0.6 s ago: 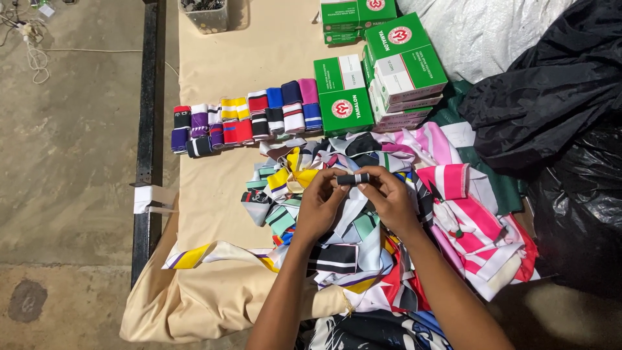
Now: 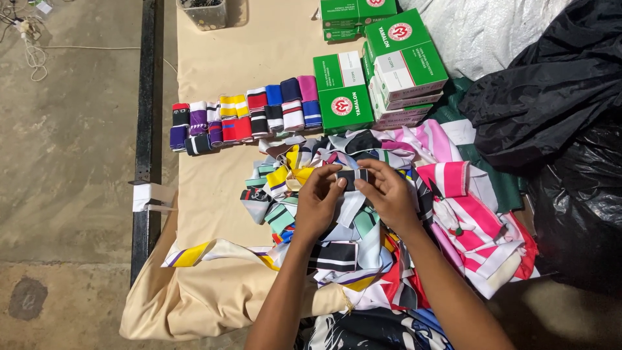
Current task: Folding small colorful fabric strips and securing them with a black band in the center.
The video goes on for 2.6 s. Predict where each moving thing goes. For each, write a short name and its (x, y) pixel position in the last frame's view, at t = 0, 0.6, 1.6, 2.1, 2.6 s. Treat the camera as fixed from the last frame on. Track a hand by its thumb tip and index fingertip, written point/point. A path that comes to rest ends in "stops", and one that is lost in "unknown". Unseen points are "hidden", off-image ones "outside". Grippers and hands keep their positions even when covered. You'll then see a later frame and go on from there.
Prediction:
right hand: (359, 181)/(360, 161) (361, 181)/(358, 173) (357, 183)/(351, 174) (360, 183)/(356, 170) (364, 182)/(356, 170)

